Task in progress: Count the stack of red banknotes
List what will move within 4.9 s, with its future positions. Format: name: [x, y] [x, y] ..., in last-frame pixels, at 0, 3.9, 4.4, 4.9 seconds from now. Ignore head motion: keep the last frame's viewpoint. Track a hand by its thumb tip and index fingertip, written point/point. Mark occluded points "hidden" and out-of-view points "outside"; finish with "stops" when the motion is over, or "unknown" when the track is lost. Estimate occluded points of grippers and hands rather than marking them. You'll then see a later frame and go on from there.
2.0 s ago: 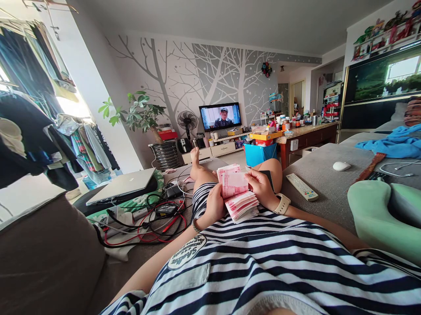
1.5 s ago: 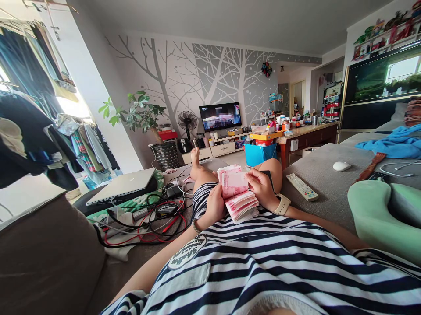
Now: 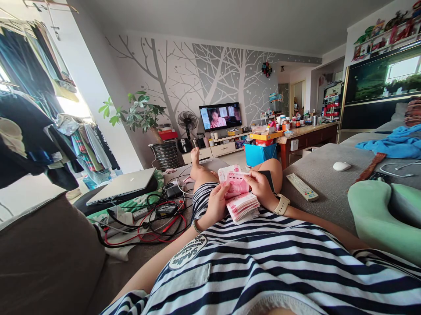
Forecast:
left hand: [231, 184]/[231, 186] [226, 183]/[229, 185] [222, 184]/[227, 190] [224, 189]/[230, 191]

